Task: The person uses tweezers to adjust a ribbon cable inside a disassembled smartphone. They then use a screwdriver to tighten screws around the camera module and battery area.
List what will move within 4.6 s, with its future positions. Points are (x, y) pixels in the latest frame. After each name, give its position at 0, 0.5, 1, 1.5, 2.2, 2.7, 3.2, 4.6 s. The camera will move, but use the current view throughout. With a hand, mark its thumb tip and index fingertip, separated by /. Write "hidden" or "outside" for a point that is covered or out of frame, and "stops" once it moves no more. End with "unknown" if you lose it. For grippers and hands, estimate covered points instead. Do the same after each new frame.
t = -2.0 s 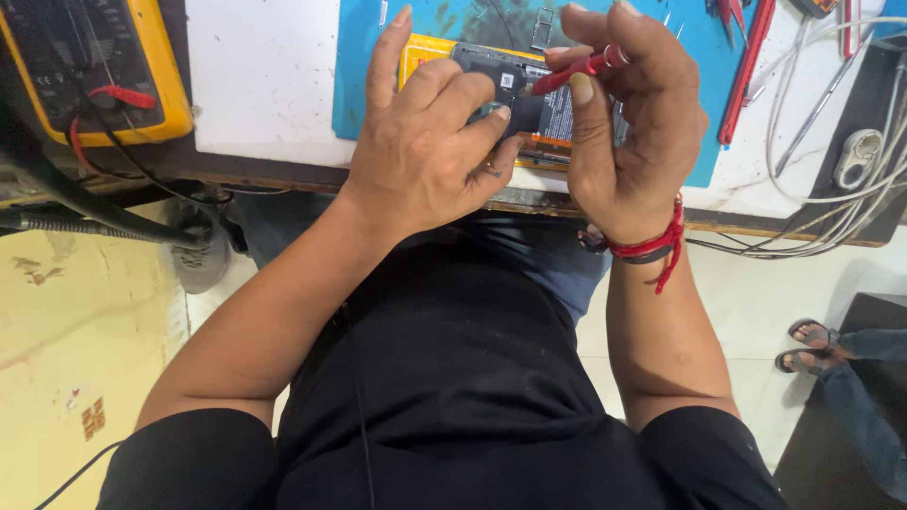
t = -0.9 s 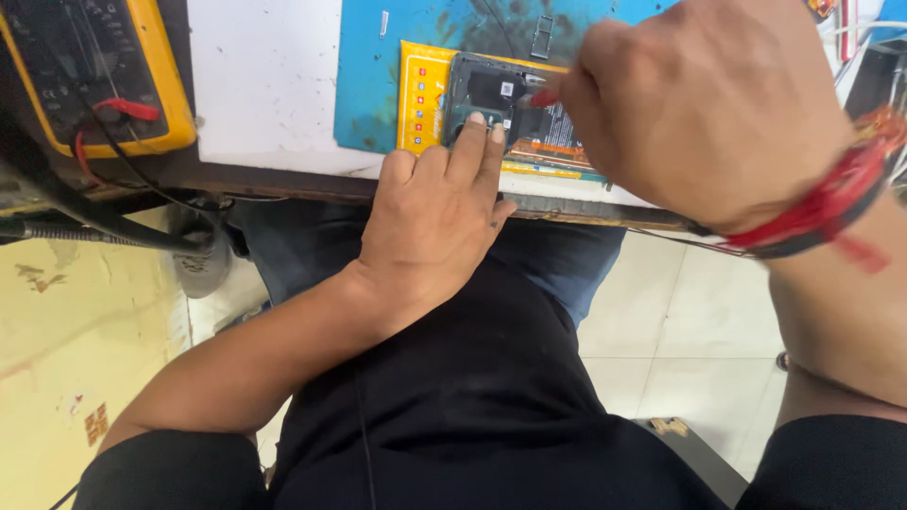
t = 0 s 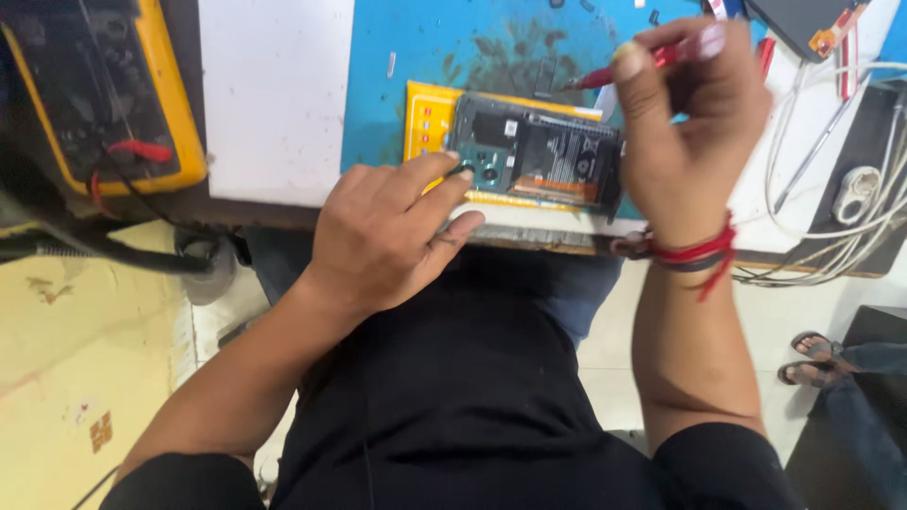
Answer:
red precision screwdriver: (645, 61) (566, 161) (558, 161) (555, 172) (557, 167) (553, 173) (555, 167) (561, 127)
left hand: (475, 220)/(466, 175) (469, 196)/(464, 158) (466, 193)/(458, 159) (466, 199)/(460, 168) (467, 197)/(461, 163) (467, 197)/(461, 162) (467, 197)/(463, 160) (468, 205)/(466, 156)
right hand: (613, 61)/(623, 57) (527, 155)/(532, 145) (516, 162)/(523, 146) (509, 170)/(519, 159) (514, 165)/(522, 157) (509, 168)/(513, 164) (514, 159)/(521, 161) (512, 121)/(519, 130)

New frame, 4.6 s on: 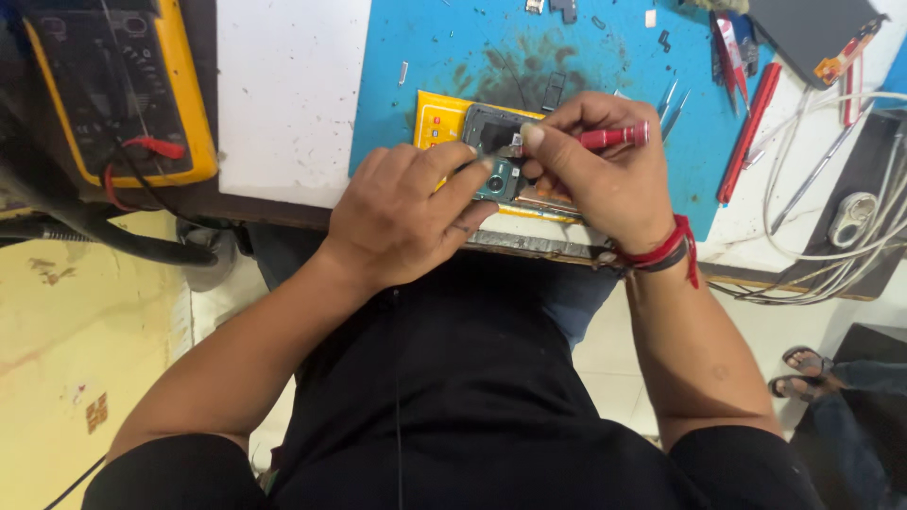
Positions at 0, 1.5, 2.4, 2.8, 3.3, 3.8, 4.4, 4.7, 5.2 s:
red precision screwdriver: (584, 140) (627, 107) (599, 171) (599, 178) (596, 188) (592, 188) (657, 173) (740, 189) (681, 184)
disassembled smartphone: (536, 162) (536, 162) (536, 162) (536, 162) (536, 162) (536, 162) (542, 160) (529, 159) (519, 155)
left hand: (486, 214)/(486, 166) (510, 154)/(504, 138) (501, 170)/(498, 156) (502, 172)/(499, 156) (502, 178)/(505, 160) (503, 180)/(506, 162) (530, 206)/(517, 120) (514, 211)/(493, 97) (495, 208)/(469, 100)
right hand: (534, 132)/(540, 141) (604, 107)/(714, 46) (567, 167)/(661, 142) (571, 174)/(669, 155) (571, 182)/(669, 166) (576, 187)/(651, 162) (663, 181)/(751, 160) (743, 194)/(841, 185) (692, 190)/(763, 171)

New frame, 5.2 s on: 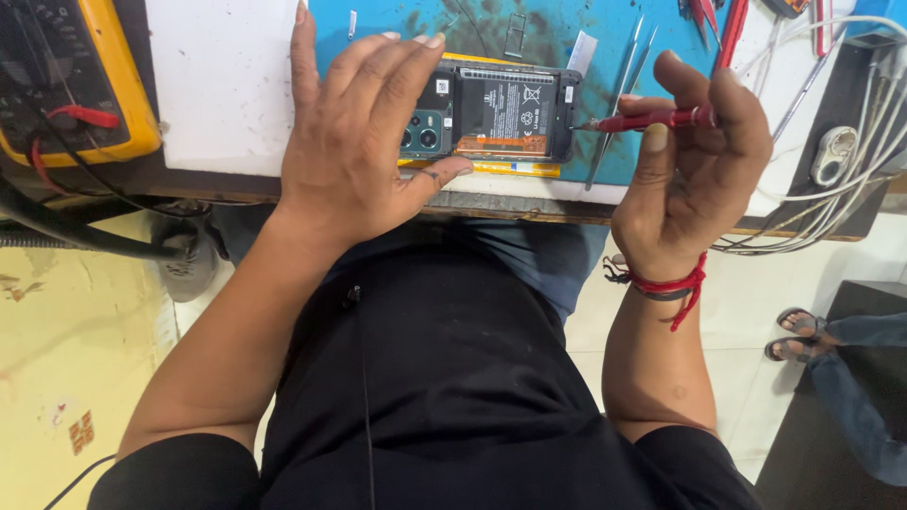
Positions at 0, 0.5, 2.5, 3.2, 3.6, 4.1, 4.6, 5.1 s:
red precision screwdriver: (645, 120) (619, 136) hidden (525, 136) (515, 203) (481, 212) (467, 204) (458, 206)
left hand: (462, 167)/(423, 49) (466, 168)/(428, 56) (352, 109)/(342, 84) (438, 151)/(436, 136) (443, 164)/(444, 144) (455, 172)/(436, 91) (449, 177)/(436, 91) (446, 189)/(440, 103)
right hand: (658, 127)/(724, 92) (626, 136)/(670, 139) unknown

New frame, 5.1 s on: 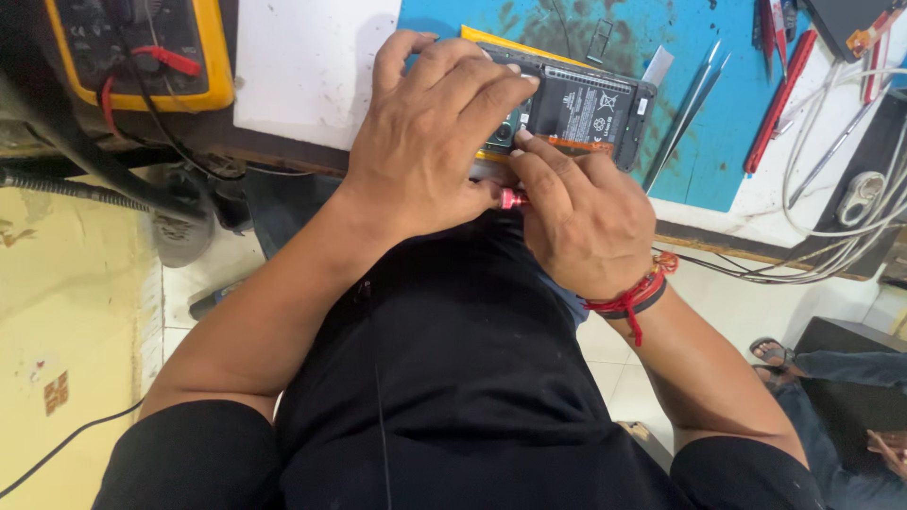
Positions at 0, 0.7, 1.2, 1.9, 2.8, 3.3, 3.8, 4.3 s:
red precision screwdriver: (516, 197) (651, 140) (598, 22) hidden (596, 89) (588, 109) (582, 117) (644, 128)
left hand: (498, 179)/(519, 91) (513, 167)/(511, 138) (488, 154)/(484, 123) (447, 93)/(437, 57) (490, 117)/(486, 103) (490, 120)/(484, 100) (493, 119)/(487, 96) (518, 188)/(518, 101)
right hand: (541, 189)/(519, 149) (621, 148)/(621, 128) (590, 30)/outside outside (608, 97)/(667, 57) (588, 115)/(649, 87) (578, 128)/(633, 107) (645, 138)/(725, 99)

